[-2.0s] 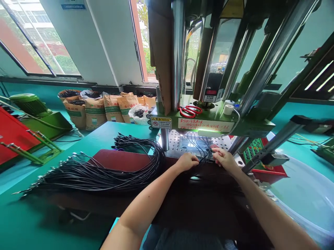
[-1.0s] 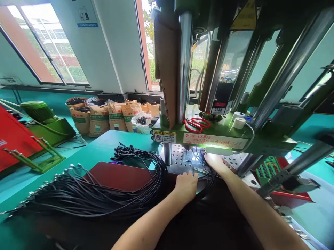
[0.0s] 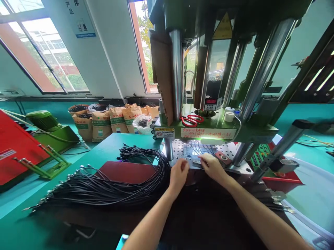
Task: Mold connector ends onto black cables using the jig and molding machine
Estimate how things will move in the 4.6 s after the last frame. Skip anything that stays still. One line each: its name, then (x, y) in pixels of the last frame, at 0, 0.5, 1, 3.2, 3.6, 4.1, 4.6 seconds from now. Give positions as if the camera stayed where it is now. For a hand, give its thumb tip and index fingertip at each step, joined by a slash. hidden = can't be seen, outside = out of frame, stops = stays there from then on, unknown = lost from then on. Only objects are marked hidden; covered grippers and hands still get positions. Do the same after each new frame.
small bunch of black cables: (202, 158) (207, 166) (207, 168) (204, 175) stops
left hand: (187, 165)/(188, 164) (190, 148)/(191, 146) (191, 148)/(191, 146) (152, 233)/(143, 227) (150, 235)/(142, 230) (151, 235)/(142, 229) outside
right hand: (202, 159)/(196, 157) (221, 184)/(213, 181) (219, 184)/(211, 182) outside/(276, 248) outside outside/(276, 249) outside/(277, 247)

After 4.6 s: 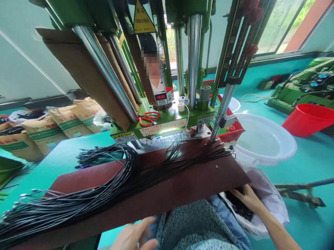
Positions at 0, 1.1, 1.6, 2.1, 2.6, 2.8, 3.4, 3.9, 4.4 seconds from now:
small bunch of black cables: (209, 156) (200, 164) (228, 199) (233, 189) (227, 193) (226, 195) (204, 191) (185, 188) hidden
long metal jig bar: (193, 140) (193, 140) (193, 140) (193, 140) (193, 140) (193, 140) (193, 140) (191, 146) (206, 157)
left hand: (154, 242)/(155, 224) (195, 170)/(194, 170) (208, 222)/(209, 222) (196, 158)/(196, 159) (238, 186)/(237, 196) (233, 183)/(235, 196) (209, 172)/(208, 179) (191, 167)/(190, 172) unknown
right hand: (231, 186)/(230, 178) (232, 180)/(220, 165) (228, 176)/(219, 177) (233, 171)/(224, 169) (244, 159)/(229, 151) (229, 158)/(217, 159) (198, 160)/(189, 155) (198, 150)/(196, 150) (215, 161)/(207, 157)

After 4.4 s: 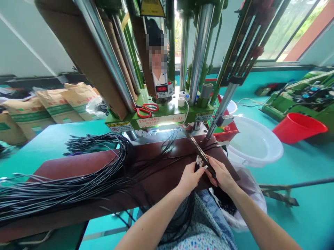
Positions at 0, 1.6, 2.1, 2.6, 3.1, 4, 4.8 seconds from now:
long metal jig bar: (201, 153) (197, 152) (194, 153) (194, 153) (192, 155) (192, 156) (192, 158)
right hand: (209, 158)/(202, 154) (206, 161)/(201, 155) (203, 163)/(198, 156) (204, 163)/(199, 157) (202, 165)/(197, 158) stops

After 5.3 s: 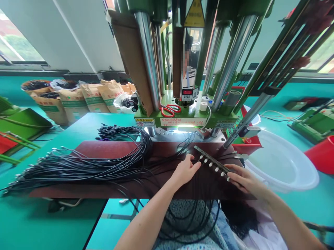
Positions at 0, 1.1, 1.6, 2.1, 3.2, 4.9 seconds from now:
small bunch of black cables: (205, 183) (197, 162) stops
long metal jig bar: (212, 160) (195, 143) (192, 142) stops
left hand: (200, 162)/(197, 163) (167, 146)/(167, 148) (168, 151)/(168, 153) (168, 151)/(168, 153) (168, 151)/(167, 153) (165, 151)/(166, 155)
right hand: (226, 171)/(220, 166) (211, 142)/(207, 139) (213, 142)/(210, 139) (212, 143)/(209, 141) (213, 143)/(208, 142) (210, 139)/(207, 137)

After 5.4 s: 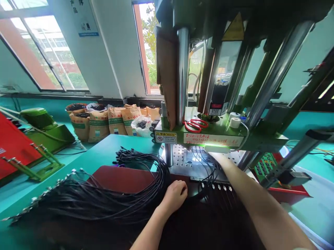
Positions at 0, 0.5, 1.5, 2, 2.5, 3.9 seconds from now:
small bunch of black cables: (210, 176) (210, 176) (213, 176) (211, 168) (233, 200) (156, 169)
long metal jig bar: hidden hidden hidden hidden (203, 159) (118, 170)
left hand: (184, 189)/(187, 193) (186, 190)/(186, 193) (209, 166)/(207, 164) (206, 157)/(211, 158) (232, 180)/(239, 184) (152, 155)/(149, 159)

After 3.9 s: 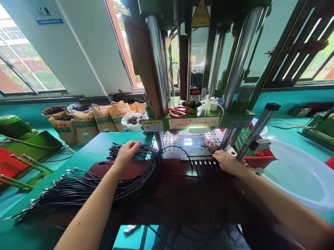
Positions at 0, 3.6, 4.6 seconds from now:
small bunch of black cables: (208, 181) (196, 154) (198, 157)
long metal jig bar: (201, 158) (193, 135) (193, 138)
left hand: (143, 143)/(142, 147) (189, 137)/(187, 137) (193, 139)/(194, 139)
right hand: (220, 160)/(215, 160) (201, 136)/(199, 136) unknown

